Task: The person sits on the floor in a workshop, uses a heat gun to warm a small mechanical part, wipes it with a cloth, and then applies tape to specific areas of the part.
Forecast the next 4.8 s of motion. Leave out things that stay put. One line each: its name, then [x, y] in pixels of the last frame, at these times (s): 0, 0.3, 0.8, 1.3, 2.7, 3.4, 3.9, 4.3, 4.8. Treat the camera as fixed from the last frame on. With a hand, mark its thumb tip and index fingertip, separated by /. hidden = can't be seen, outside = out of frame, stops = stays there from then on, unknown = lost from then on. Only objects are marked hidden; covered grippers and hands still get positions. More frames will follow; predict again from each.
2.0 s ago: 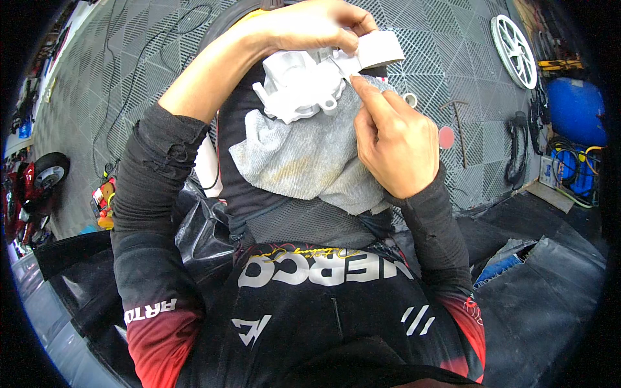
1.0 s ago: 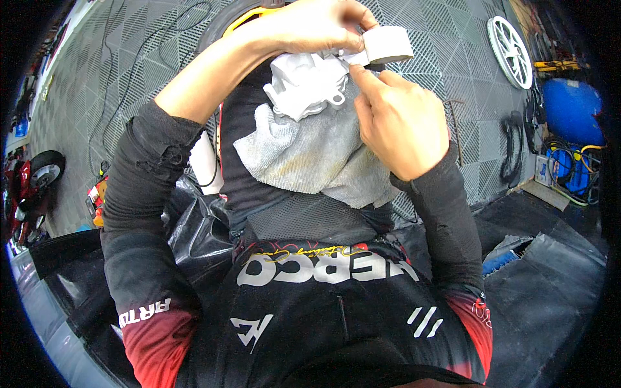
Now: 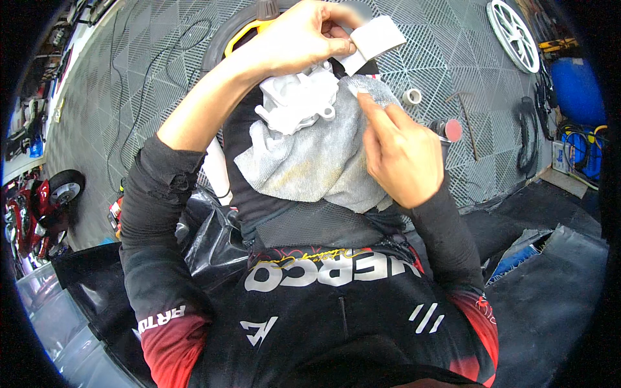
wide roll of masking tape: [377, 38] [342, 3] [351, 9] [365, 14] [375, 17] [361, 17] [354, 19] [352, 19] [347, 17]
slim white craft knife: hidden [364, 119] [312, 124] [322, 134] [311, 140] [326, 107] [327, 110] [317, 119] [317, 121]
left hand: [354, 48]/[365, 40] [330, 15]/[333, 3] [334, 30]/[338, 11] [343, 29]/[350, 15] [352, 31]/[361, 18] [346, 27]/[353, 12] [345, 28]/[351, 11] [343, 27]/[349, 10] [338, 23]/[342, 5]
right hand: [375, 132]/[367, 98] [356, 134]/[354, 93] [332, 125]/[314, 79] [340, 133]/[323, 83] [331, 138]/[287, 106] [342, 109]/[308, 77] [338, 113]/[307, 80] [335, 121]/[302, 87] [337, 120]/[301, 86]

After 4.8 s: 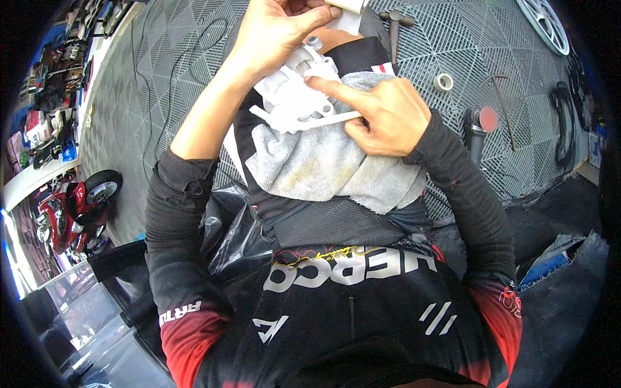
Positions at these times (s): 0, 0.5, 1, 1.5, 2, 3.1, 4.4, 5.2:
white metal brake caliper: [296, 92] [300, 91] [300, 91] [301, 94] [291, 80] [291, 80] [291, 80] [291, 74]
wide roll of masking tape: [346, 5] [359, 6] [364, 2] outside outside [391, 17] [449, 108] [448, 83]
slim white craft knife: [330, 120] [328, 139] [330, 145] [350, 121] [370, 112] [473, 6] [455, 116] [448, 85]
left hand: [338, 12]/outside [346, 11]/outside [347, 12]/outside [350, 12]/outside [335, 5]/outside [351, 21]/outside [297, 126]/[267, 81] [293, 114]/[268, 88]
right hand: [353, 117]/[308, 85] [356, 132]/[298, 104] [363, 133]/[299, 108] [372, 127]/[317, 94] [377, 121]/[330, 76] [490, 7]/outside [442, 109]/[452, 110] [440, 89]/[452, 87]

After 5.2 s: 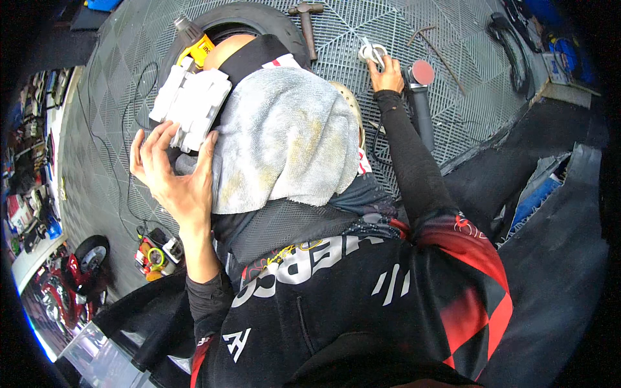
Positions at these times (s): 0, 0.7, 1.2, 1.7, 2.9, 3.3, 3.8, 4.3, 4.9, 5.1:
white metal brake caliper: [191, 105] [192, 109] [196, 104] [202, 102] [200, 103] [197, 104] [208, 101] [214, 101] [218, 104] [220, 103]
wide roll of masking tape: [375, 54] [343, 52] stops
slim white craft knife: [375, 56] [328, 67] [238, 100] [244, 115] [255, 101] [249, 76] [251, 106] [260, 103] [248, 117] [248, 123]
left hand: [208, 138]/[176, 124] [222, 142]/[183, 129] [213, 139]/[204, 133] [218, 143]/[209, 135] [231, 137]/[199, 116] [233, 126]/[201, 111] [241, 129]/[212, 104] [243, 131]/[211, 103] [245, 143]/[212, 124] [244, 141]/[210, 126]
right hand: [367, 62]/[380, 57] [348, 36]/[341, 36] [244, 123]/[199, 104] [248, 122]/[204, 107] [244, 120]/[213, 85] [238, 95]/[206, 80] [243, 87]/[217, 93] [250, 92]/[222, 95] [258, 136]/[220, 104] [258, 137]/[222, 110]

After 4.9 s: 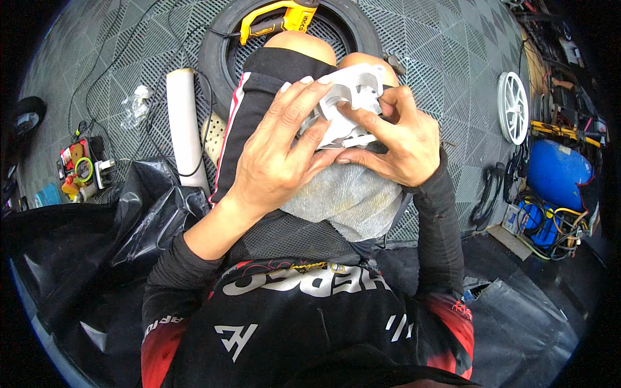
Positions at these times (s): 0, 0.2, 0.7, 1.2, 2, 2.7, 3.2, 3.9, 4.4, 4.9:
white metal brake caliper: [344, 107] [346, 108] [345, 106] [344, 104] [351, 100] [354, 102] [353, 100] [334, 94] [327, 91] [325, 90]
slim white craft knife: [357, 141] [351, 144] [372, 166] [353, 165] [374, 170] [371, 164] [374, 159] [346, 151] [338, 150] [331, 147]
left hand: [327, 154]/[330, 120] [328, 152]/[327, 120] [334, 148]/[325, 126] [332, 141]/[317, 122] [341, 136]/[325, 101] [339, 141]/[327, 114] [339, 137]/[327, 108] [321, 128]/[311, 82] [311, 127]/[299, 86] [315, 124]/[298, 88]
right hand: [345, 159]/[346, 109] [342, 159]/[342, 113] [345, 158]/[341, 124] [346, 148]/[328, 131] [345, 153]/[340, 126] [345, 154]/[344, 129] [348, 152]/[345, 128] [331, 145]/[327, 122] [325, 147]/[318, 122] [326, 138]/[315, 119]

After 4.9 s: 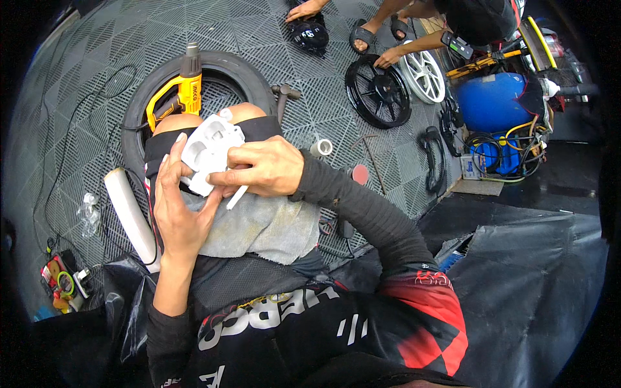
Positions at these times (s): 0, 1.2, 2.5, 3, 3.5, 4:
slim white craft knife: [237, 197] [255, 158] hidden hidden [269, 144] [276, 133]
left hand: [218, 183]/[187, 163] [228, 184]/[193, 160] [215, 186]/[175, 158] [200, 185]/[175, 153] [212, 184]/[190, 138] [207, 181]/[181, 132]
right hand: [232, 191]/[213, 180] [247, 191]/[228, 143] [227, 188]/[226, 137] [219, 189]/[226, 143] [235, 185]/[250, 122] [249, 149]/[242, 126]

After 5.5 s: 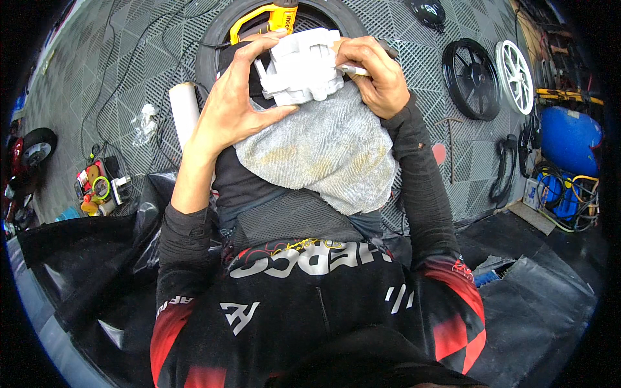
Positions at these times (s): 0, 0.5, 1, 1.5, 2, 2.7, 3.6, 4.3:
white metal brake caliper: [303, 68] [307, 73] [315, 77] [320, 81] [319, 79] [325, 71] [312, 78] [319, 74]
slim white craft knife: [353, 70] [364, 82] [369, 103] [358, 127] [364, 125] [383, 96] [359, 105] [377, 102]
left hand: [292, 106]/[277, 40] [291, 105]/[289, 86] [293, 116]/[286, 101] [301, 128]/[295, 96] [300, 129]/[291, 90] [303, 107]/[330, 43] [276, 112]/[287, 87] [304, 106]/[327, 44]
right hand: [346, 70]/[337, 56] [348, 86]/[344, 64] [341, 116]/[336, 83] [356, 126]/[327, 97] [348, 121]/[332, 97] [336, 113]/[359, 41] [318, 117]/[346, 44] [342, 119]/[379, 52]

